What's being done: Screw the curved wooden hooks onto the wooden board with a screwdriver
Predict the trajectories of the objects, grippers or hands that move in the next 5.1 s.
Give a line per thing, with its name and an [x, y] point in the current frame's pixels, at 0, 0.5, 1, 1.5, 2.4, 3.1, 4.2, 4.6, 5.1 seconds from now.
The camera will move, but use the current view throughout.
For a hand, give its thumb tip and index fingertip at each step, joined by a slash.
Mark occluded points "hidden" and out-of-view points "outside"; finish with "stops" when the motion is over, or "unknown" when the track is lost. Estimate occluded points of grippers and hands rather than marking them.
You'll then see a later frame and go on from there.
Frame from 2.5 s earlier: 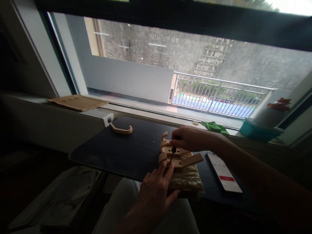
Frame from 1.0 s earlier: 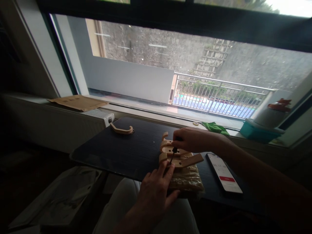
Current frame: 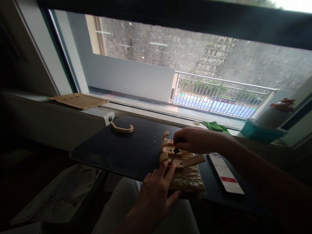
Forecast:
left hand: [174, 190]/[175, 165] [175, 190]/[176, 165] [168, 191]/[175, 167] [167, 192]/[175, 167] [168, 192]/[175, 166] [168, 192]/[175, 167] [167, 193]/[175, 167] [167, 191]/[175, 166] [170, 189]/[177, 171]
right hand: [177, 145]/[177, 148] [177, 146]/[177, 146] [171, 143]/[176, 145] [174, 144]/[177, 147] [173, 144]/[177, 146] [172, 143]/[176, 145] [174, 143]/[177, 146] [174, 144]/[178, 146] [171, 137]/[175, 140]

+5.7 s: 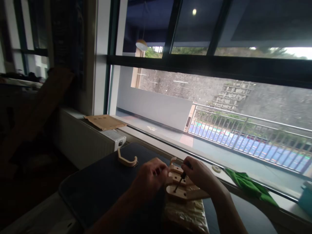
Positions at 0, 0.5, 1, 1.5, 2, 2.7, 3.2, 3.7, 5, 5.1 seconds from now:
left hand: [170, 174]/[171, 174] [171, 182]/[171, 183] [174, 198]/[175, 191] stops

